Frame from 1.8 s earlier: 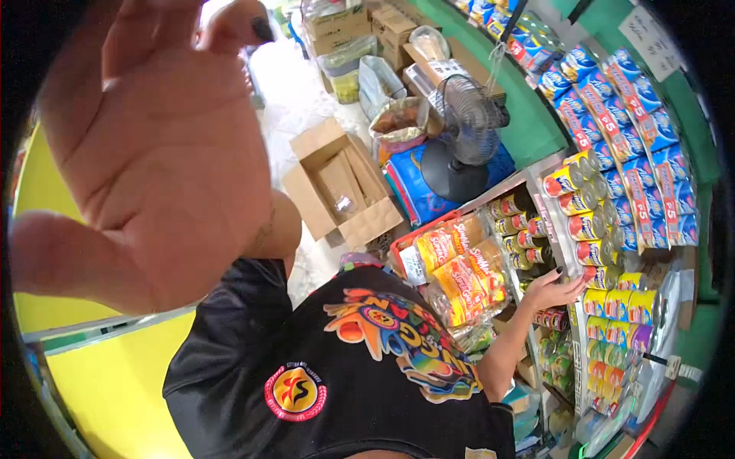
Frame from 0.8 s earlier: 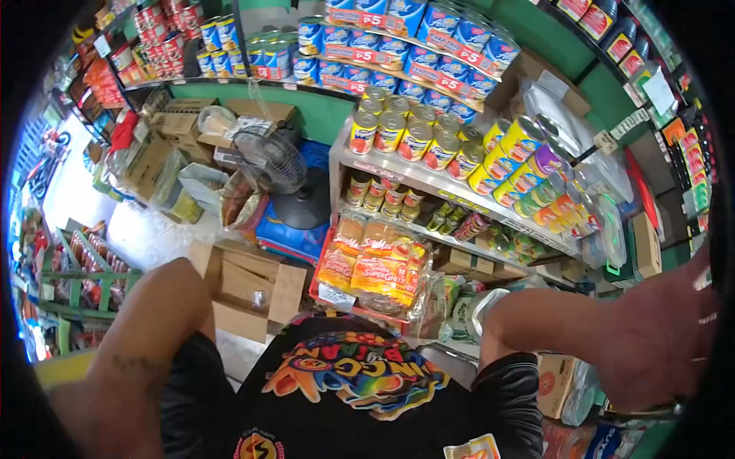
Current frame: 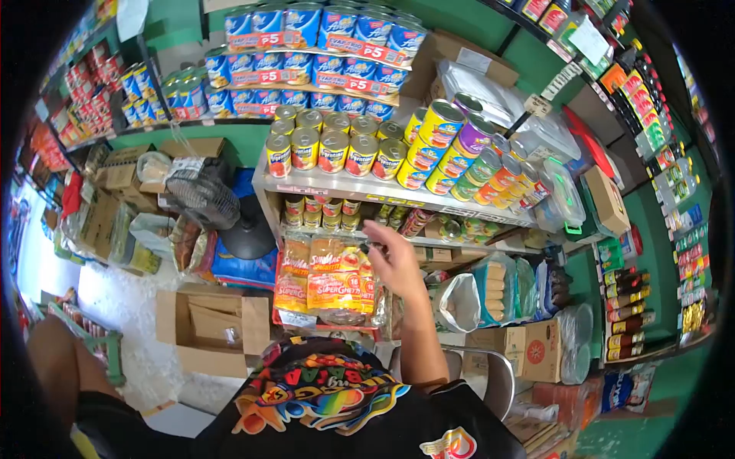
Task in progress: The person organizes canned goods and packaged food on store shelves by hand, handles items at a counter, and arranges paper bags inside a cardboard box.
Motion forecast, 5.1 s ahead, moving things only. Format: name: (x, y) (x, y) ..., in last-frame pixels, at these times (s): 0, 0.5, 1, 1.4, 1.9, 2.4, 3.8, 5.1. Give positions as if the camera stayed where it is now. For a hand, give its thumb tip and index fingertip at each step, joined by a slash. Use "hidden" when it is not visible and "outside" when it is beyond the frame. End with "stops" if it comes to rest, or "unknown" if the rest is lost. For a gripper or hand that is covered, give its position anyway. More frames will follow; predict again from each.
right hand: (371, 251)/(371, 223) (319, 160)/(326, 129) (303, 147)/(314, 119) (298, 140)/(302, 115) (318, 136)/(324, 116) (330, 152)/(342, 119) (370, 155)/(378, 130) (386, 159)/(389, 136)

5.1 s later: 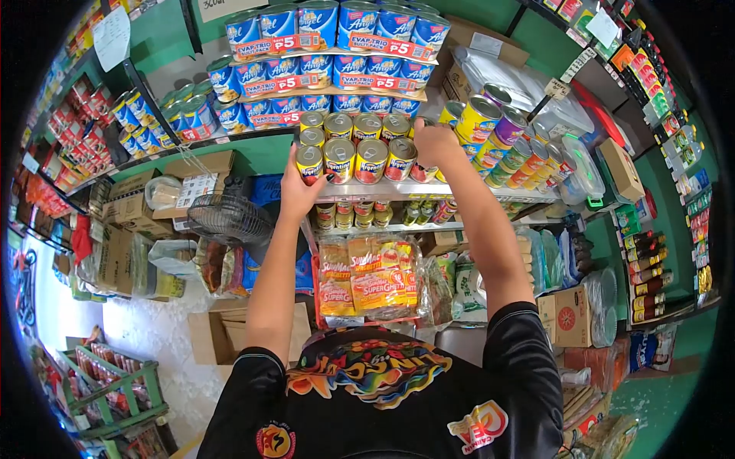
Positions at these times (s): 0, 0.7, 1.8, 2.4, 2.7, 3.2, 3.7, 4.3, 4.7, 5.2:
yellow Argentina can: hidden hidden hidden (355, 155) (340, 121) stops
yellow Argentina can: hidden hidden hidden hidden hidden hidden hidden (365, 245) (388, 132) (374, 119)
right hand: (426, 158)/(425, 134) (378, 164)/(381, 130) (349, 197)/(359, 183) (360, 175)/(367, 131) (342, 125)/(348, 92) (366, 235)/(354, 222) (356, 206)/(360, 189) (369, 253)/(372, 226) (394, 146)/(399, 107) (378, 121)/(388, 83)

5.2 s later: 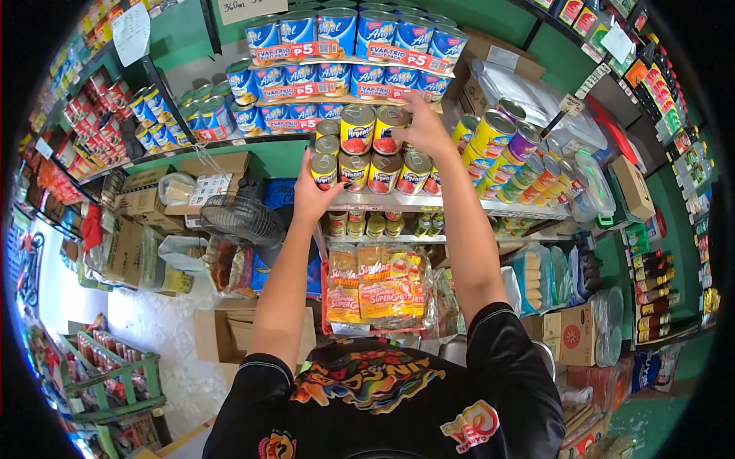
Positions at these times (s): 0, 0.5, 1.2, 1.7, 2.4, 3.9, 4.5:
yellow Argentina can: hidden hidden (396, 250) (429, 127) (421, 136) stops
yellow Argentina can: hidden hidden hidden hidden hidden (483, 188) (460, 110)
left hand: (342, 186)/(308, 151) (343, 185)/(308, 149) (344, 183)/(307, 147) (342, 183)/(307, 148) (342, 184)/(308, 150) (401, 136)/(386, 84) (423, 139)/(416, 115)
right hand: (393, 133)/(404, 95) (384, 240)/(385, 225) (395, 257)/(402, 235) (432, 134)/(441, 108) (402, 141)/(395, 115) (488, 211)/(491, 164) (471, 115)/(470, 96)

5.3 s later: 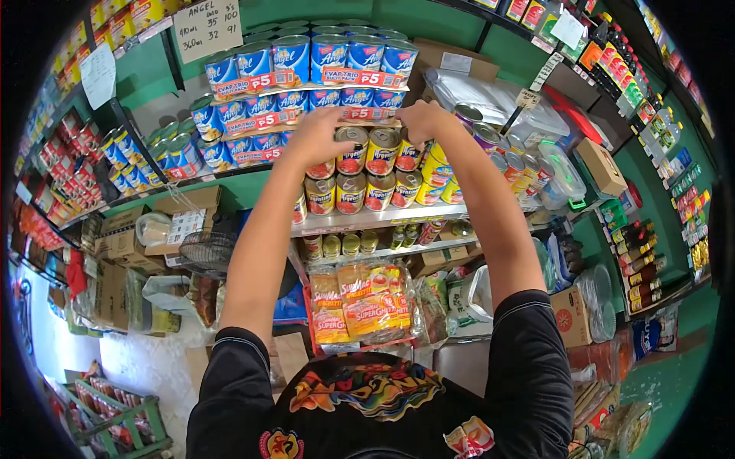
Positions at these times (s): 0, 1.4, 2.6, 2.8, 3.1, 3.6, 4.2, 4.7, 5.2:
yellow Argentina can: (350, 151) (302, 351) (352, 157) (356, 153) (351, 154) stops
yellow Argentina can: hidden hidden (367, 292) (424, 346) (457, 368) (436, 325) (385, 109) (374, 118) (372, 118)
left hand: (351, 147)/(346, 109) (321, 357)/(280, 337) (358, 176)/(356, 132) (359, 159)/(361, 126) (357, 159)/(358, 126) (353, 161)/(358, 124) (306, 310)/(302, 295) (266, 342)/(256, 330) (298, 330)/(292, 316)
right hand: (421, 148)/(404, 123) (344, 331)/(318, 297) (366, 300)/(380, 278) (421, 354)/(438, 339) (453, 373)/(471, 362) (437, 340)/(452, 313) (390, 116)/(402, 70) (374, 125)/(389, 79) (371, 126)/(399, 83)

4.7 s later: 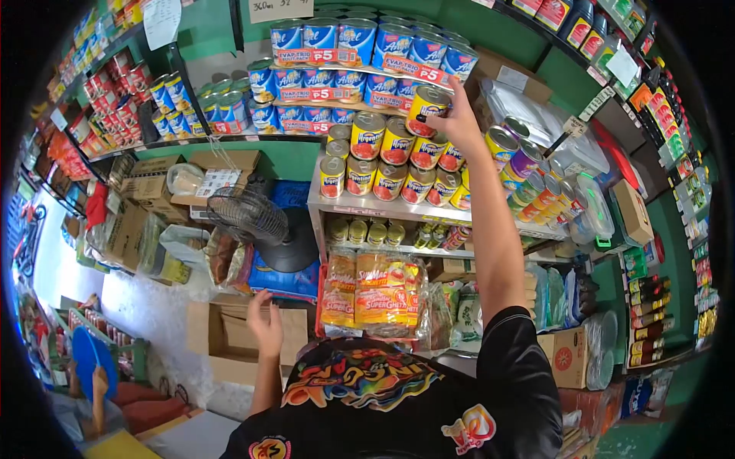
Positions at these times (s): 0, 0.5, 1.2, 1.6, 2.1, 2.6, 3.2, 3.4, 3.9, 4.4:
left hand: (274, 306)/(266, 292) (308, 302)/(306, 286) (326, 294)/(325, 278) (370, 299)/(372, 283) (391, 320)/(391, 306) (403, 347)/(407, 335) (278, 414)/(270, 406) (259, 431)/(253, 426) (254, 408)/(248, 404) (241, 383)/(239, 380)
right hand: (426, 118)/(447, 78) (423, 119)/(456, 84) (452, 269)/(462, 261) (475, 279)/(485, 271) (475, 297)/(482, 286) (451, 339)/(456, 325) (374, 378)/(367, 362) (330, 390)/(321, 374) (170, 428)/(146, 422) (128, 338)/(110, 316)

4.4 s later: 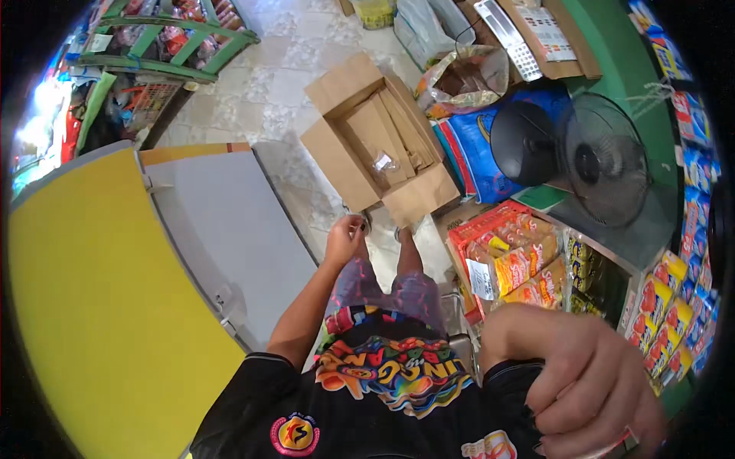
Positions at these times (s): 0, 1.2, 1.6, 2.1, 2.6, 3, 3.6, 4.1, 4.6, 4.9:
crumpled clear plastic wrapper: (385, 163) (361, 197) (358, 211) (357, 207) (348, 202) (352, 203) (353, 196) (355, 193) (358, 198) (358, 198)
left hand: (358, 228)/(358, 219) (348, 187)/(353, 187) (351, 199)/(355, 199) (348, 195)/(353, 196) (328, 194)/(339, 194) (331, 194)/(343, 195) (349, 183)/(357, 184) (356, 184)/(359, 188) (359, 190)/(360, 189) (360, 191)/(361, 190)

